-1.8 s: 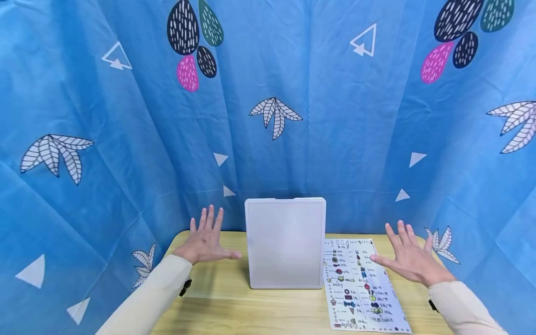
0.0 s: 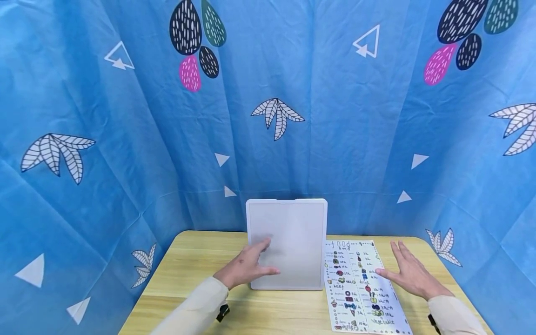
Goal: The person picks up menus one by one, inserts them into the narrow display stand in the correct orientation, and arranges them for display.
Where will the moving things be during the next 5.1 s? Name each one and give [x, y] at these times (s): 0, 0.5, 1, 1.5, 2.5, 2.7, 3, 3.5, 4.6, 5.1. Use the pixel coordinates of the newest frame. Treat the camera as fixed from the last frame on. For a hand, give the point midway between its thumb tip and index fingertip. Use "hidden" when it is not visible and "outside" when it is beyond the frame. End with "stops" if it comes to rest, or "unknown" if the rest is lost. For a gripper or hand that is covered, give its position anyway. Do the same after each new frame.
hand-drawn paper food menu: [359, 284] [359, 284] [359, 284] [359, 284] [359, 284] [359, 283] [359, 283] [359, 283] [362, 276] [365, 264]
left hand: [273, 254] [286, 260] [298, 267] [307, 274] [319, 290] [321, 292] [323, 294] [327, 296] [329, 291] [328, 278]
right hand: [384, 257] [385, 260] [384, 262] [385, 266] [383, 274] [384, 277] [383, 280] [383, 277] [389, 278] [393, 270]

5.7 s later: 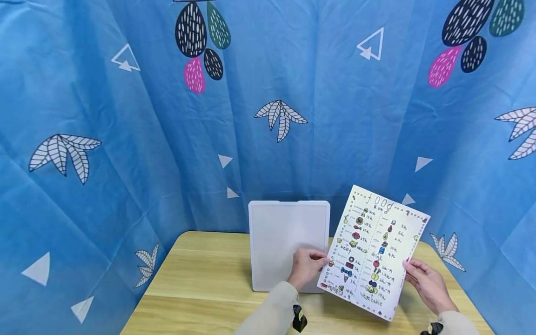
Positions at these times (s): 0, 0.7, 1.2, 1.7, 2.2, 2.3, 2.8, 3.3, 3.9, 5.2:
hand-drawn paper food menu: [374, 251] [370, 237] [351, 223] [336, 218] [327, 210] [324, 207] [315, 191] [311, 179] [304, 169] [296, 143]
left hand: [327, 262] [322, 248] [307, 237] [294, 233] [282, 226] [280, 223] [270, 210] [265, 198] [259, 188] [250, 167]
right hand: [402, 264] [400, 251] [380, 249] [369, 252] [357, 244] [354, 241] [343, 225] [339, 213] [331, 202] [321, 189]

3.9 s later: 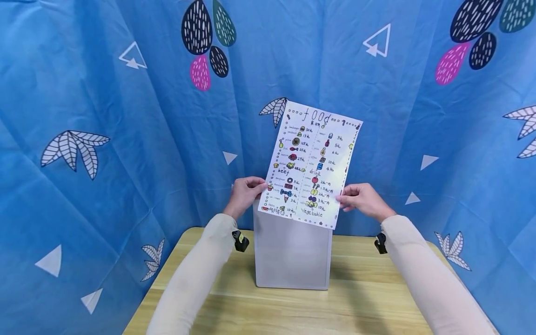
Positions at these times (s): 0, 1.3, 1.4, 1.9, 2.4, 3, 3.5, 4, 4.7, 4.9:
hand-drawn paper food menu: [308, 167] [300, 141] [300, 138] [300, 135] [298, 136] [301, 140] [302, 144] [301, 146] [298, 149] [297, 150]
left hand: [264, 185] [255, 164] [254, 162] [253, 159] [252, 159] [255, 164] [255, 167] [255, 170] [256, 176] [256, 178]
right hand: [334, 200] [325, 186] [324, 185] [322, 183] [322, 184] [325, 186] stops

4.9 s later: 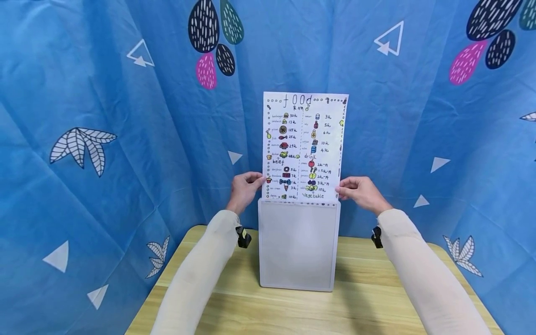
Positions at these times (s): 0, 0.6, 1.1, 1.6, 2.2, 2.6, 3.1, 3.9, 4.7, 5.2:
hand-drawn paper food menu: [303, 150] [299, 154] [299, 158] [300, 159] [302, 160] [303, 163] [302, 168] [302, 170] stops
left hand: [261, 177] [260, 184] [261, 187] stops
right hand: [334, 190] [334, 191] [333, 194] [335, 180] [336, 182] [335, 184] [335, 187] [335, 192] [335, 178] [334, 181]

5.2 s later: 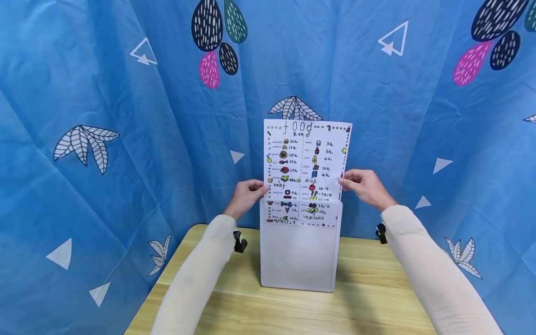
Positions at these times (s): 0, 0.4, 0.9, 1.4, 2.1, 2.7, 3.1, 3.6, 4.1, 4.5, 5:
hand-drawn paper food menu: [304, 174] [303, 176] [302, 179] [301, 183] [302, 185] [301, 192] [301, 194] [301, 194] [301, 197] [301, 199] [300, 202]

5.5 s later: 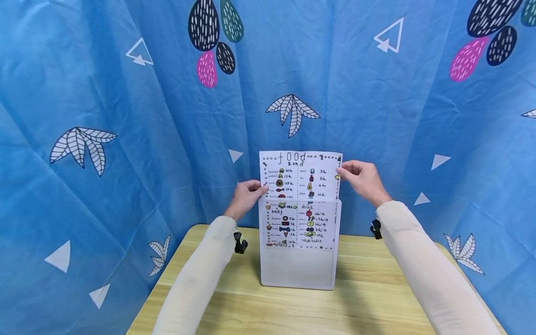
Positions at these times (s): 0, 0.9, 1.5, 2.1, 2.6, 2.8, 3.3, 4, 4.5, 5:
hand-drawn paper food menu: [300, 202] [300, 208] [300, 213] [299, 213] [300, 214] [300, 216] [300, 220] [300, 225] [300, 227] [300, 230]
left hand: [264, 188] [265, 188] [264, 188] [263, 178] [258, 168] [259, 170] [260, 174] [261, 181] stops
right hand: [335, 170] [335, 177] [334, 183] [335, 173] [336, 170] [336, 172] [336, 176] [335, 182] [336, 184] [336, 187]

